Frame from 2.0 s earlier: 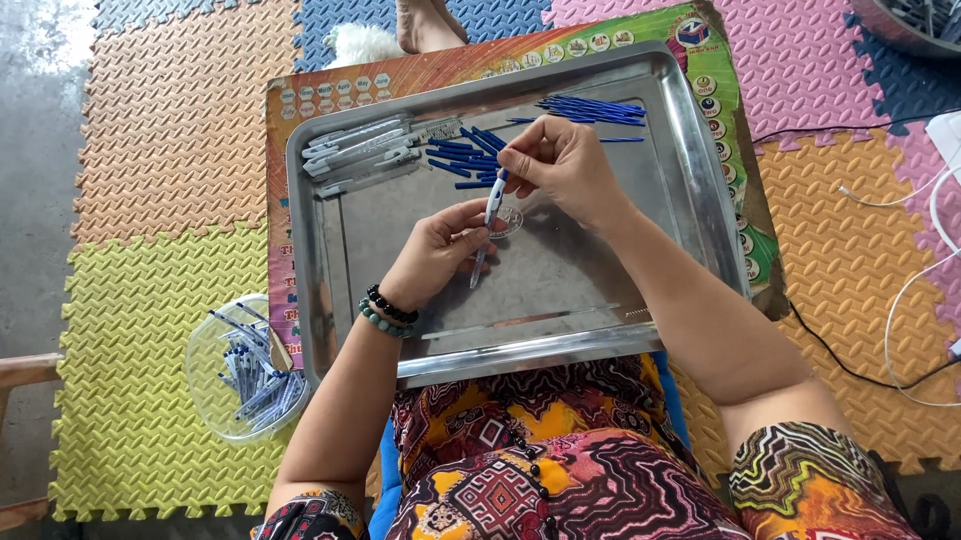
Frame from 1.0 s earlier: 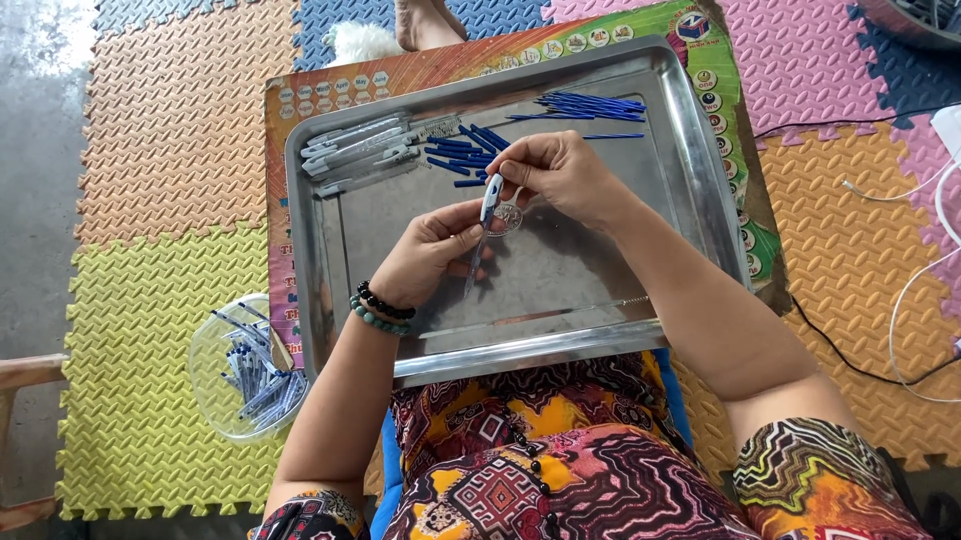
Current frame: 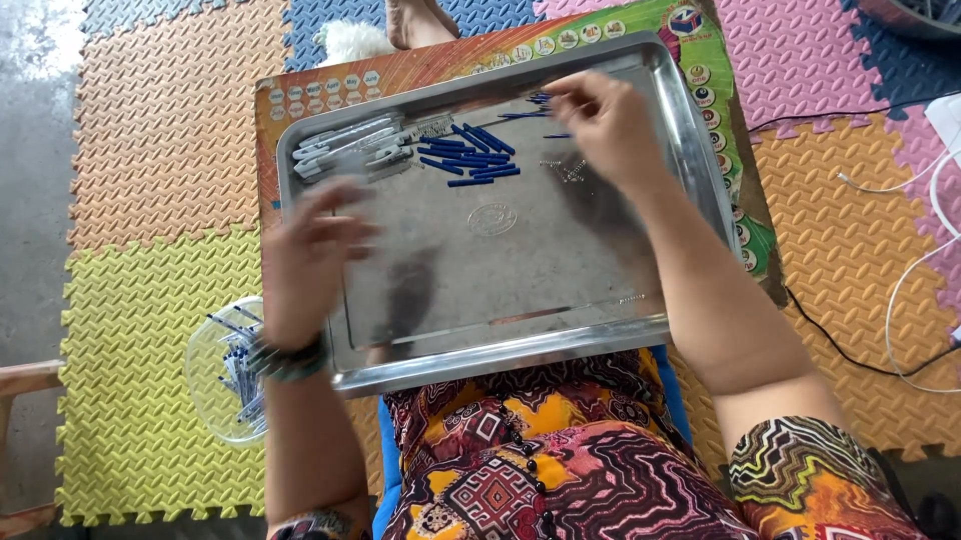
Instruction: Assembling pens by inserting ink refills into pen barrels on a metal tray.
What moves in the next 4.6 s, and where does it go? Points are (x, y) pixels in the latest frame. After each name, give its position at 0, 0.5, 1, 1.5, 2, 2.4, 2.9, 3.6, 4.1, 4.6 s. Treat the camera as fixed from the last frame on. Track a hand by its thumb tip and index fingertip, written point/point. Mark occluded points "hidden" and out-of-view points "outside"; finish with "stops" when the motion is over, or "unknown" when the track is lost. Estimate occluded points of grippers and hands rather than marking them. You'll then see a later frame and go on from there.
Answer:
clear pen barrel with white clip: (360, 182) (360, 182) (363, 183) (365, 190) (476, 220) (486, 245) (480, 245) (458, 233) (465, 246) (473, 259)
thin blue ink refill: (562, 137) (562, 137) (562, 137) (562, 137) (562, 137) (562, 137) (562, 137) (586, 136) (514, 156) (508, 180)
left hand: (351, 228)/(354, 184) (268, 376)/(258, 368) (324, 205)/(324, 188) (342, 214)/(333, 204) (452, 183)/(459, 169) (479, 209)/(489, 193) (473, 208)/(486, 192) (446, 200)/(453, 167) (463, 210)/(474, 182) (477, 224)/(494, 198)
right hand: (556, 108)/(547, 91) (540, 167)/(543, 159) (553, 147)/(544, 138) (542, 138)/(536, 127) (504, 151)/(509, 135) (481, 179)/(484, 166) (478, 188)/(478, 183) (604, 138)/(607, 129) (537, 146)/(530, 147) (519, 156)/(514, 151)

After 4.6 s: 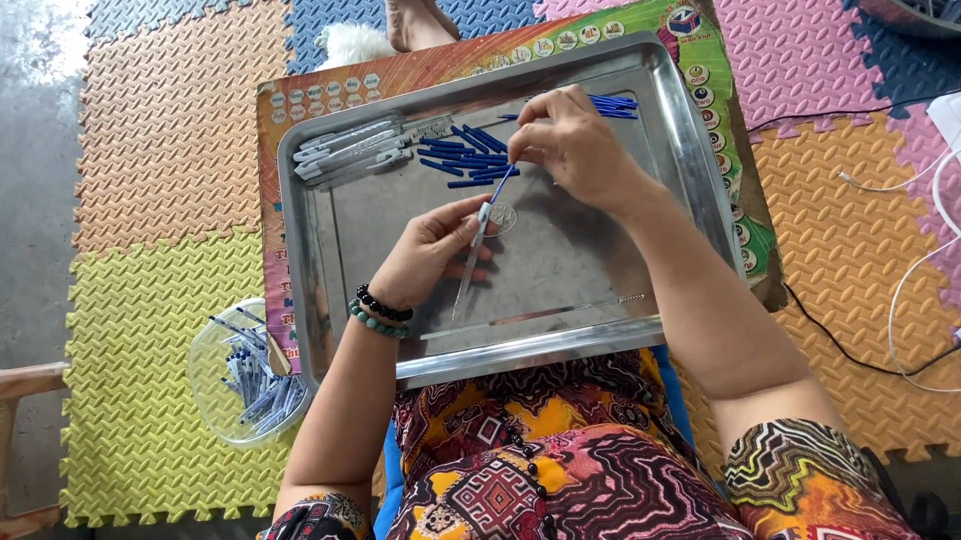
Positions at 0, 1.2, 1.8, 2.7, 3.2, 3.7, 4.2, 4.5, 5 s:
clear pen barrel with white clip: (471, 260) (474, 242) (480, 249) (488, 247) (485, 253) (484, 254) (223, 252) hidden hidden
left hand: (476, 225)/(492, 198) (467, 206)/(476, 186) (476, 213)/(486, 196) (479, 214)/(490, 198) (476, 215)/(488, 201) (475, 217)/(490, 202) (233, 250)/(213, 225) (247, 344)/(241, 337) (264, 183)/(259, 167)
right hand: (517, 156)/(511, 152) (483, 160)/(483, 115) (478, 167)/(482, 137) (476, 175)/(473, 163) (472, 187)/(472, 186) (469, 191)/(476, 190) (536, 131)/(539, 128) (449, 295)/(437, 282) (458, 321)/(467, 317)

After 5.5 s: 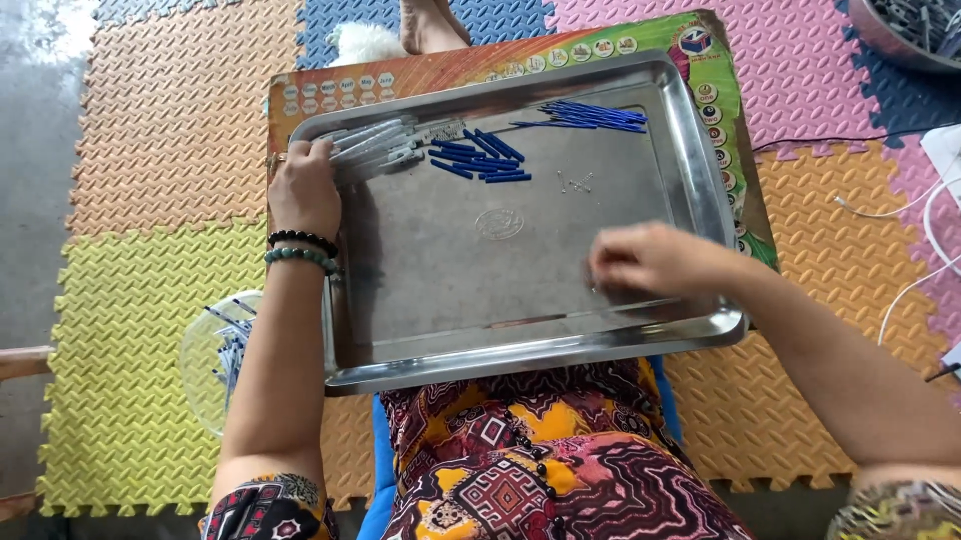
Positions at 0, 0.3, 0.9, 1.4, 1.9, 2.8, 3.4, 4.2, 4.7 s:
clear pen barrel with white clip: (366, 153) (357, 157) (446, 194) (465, 230) (463, 242) (468, 240) (467, 246) (466, 232) (467, 238)
thin blue ink refill: hidden hidden hidden hidden (589, 121) (575, 123) (509, 167) hidden hidden
left hand: (326, 170)/(329, 148) (323, 178)/(317, 163) (425, 158)/(423, 151) (466, 197)/(475, 183) (474, 207)/(484, 197) (465, 208)/(477, 182) (470, 211)/(486, 187) (461, 203)/(465, 163) (462, 203)/(467, 174)
right hand: (609, 284)/(606, 284) (568, 192)/(561, 190) (527, 129)/(537, 131) (482, 159)/(480, 163) (484, 181)/(477, 175) (601, 113)/(607, 103) (534, 137)/(532, 133) (509, 173)/(513, 169) (508, 153)/(506, 155)

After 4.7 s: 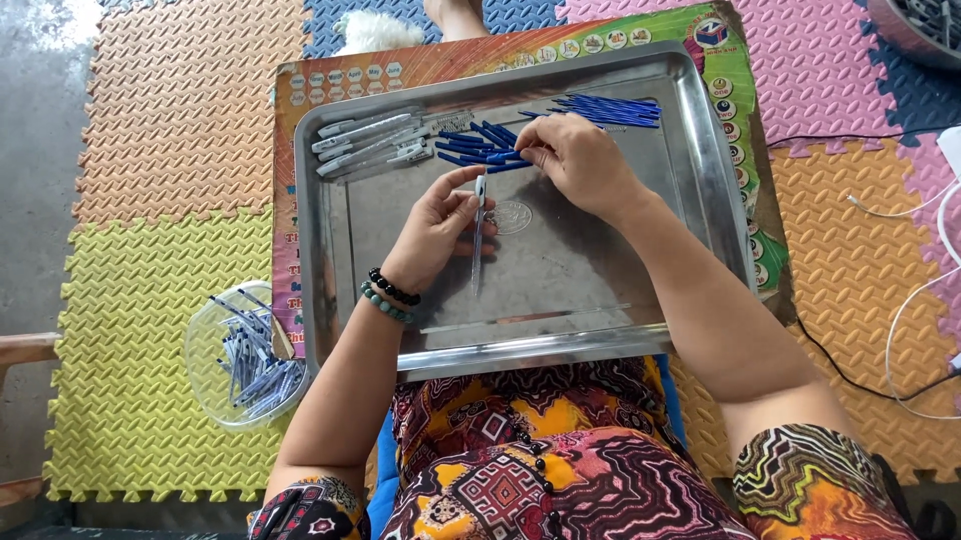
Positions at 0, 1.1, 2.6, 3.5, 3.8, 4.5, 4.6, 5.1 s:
clear pen barrel with white clip: (479, 234) (495, 245) (491, 245) (429, 193) (216, 258) hidden hidden hidden
left hand: (475, 199)/(480, 170) (496, 213)/(509, 198) (492, 210)/(506, 195) (425, 190)/(432, 163) (223, 248)/(210, 237) (297, 181)/(302, 162) (329, 186)/(329, 161) (352, 172)/(341, 158)
right hand: (522, 149)/(519, 151) (506, 162)/(510, 150) (495, 181)/(499, 181) (517, 146)/(518, 142) (531, 145)/(526, 140) (610, 121)/(618, 117) (609, 119)/(618, 115) (552, 240)/(564, 223)

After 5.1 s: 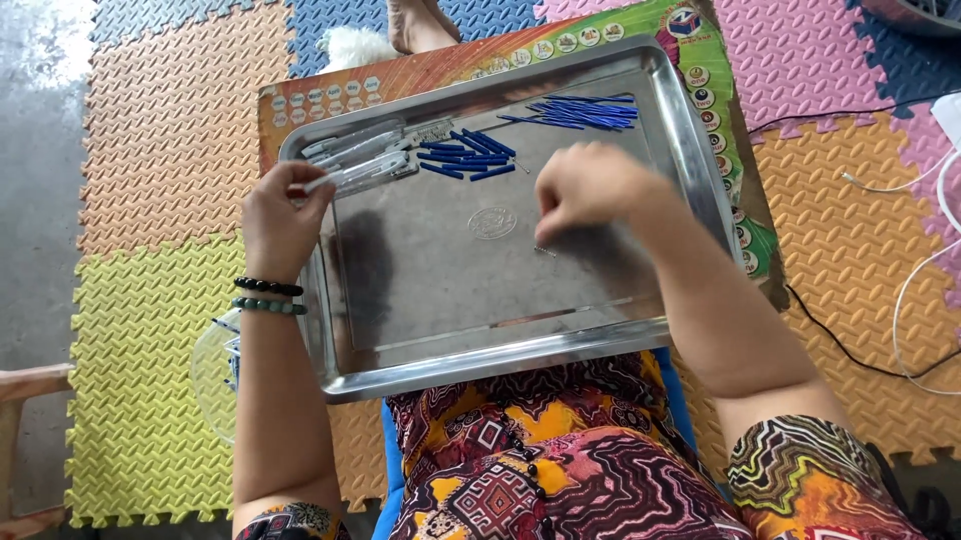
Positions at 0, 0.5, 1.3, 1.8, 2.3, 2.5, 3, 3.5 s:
clear pen barrel with white clip: (348, 172) (474, 208) (484, 240) (476, 237) (473, 240) stops
thin blue ink refill: hidden hidden hidden hidden (554, 119) (549, 122) (544, 142) (503, 162)
small metal spring: (545, 249) (520, 223) (481, 180) hidden hidden hidden hidden hidden
left hand: (334, 188)/(323, 175) (465, 184)/(464, 163) (479, 206)/(484, 185) (463, 203)/(471, 169) (467, 207)/(471, 173) (468, 207)/(473, 176) (468, 209)/(475, 177) (472, 209)/(482, 182)
right hand: (537, 241)/(548, 224) (508, 160)/(497, 137) (477, 176)/(487, 162) (569, 121)/(570, 103) (573, 125)/(582, 104) (580, 117)/(585, 115) (581, 121)/(588, 116) (516, 143)/(514, 140)

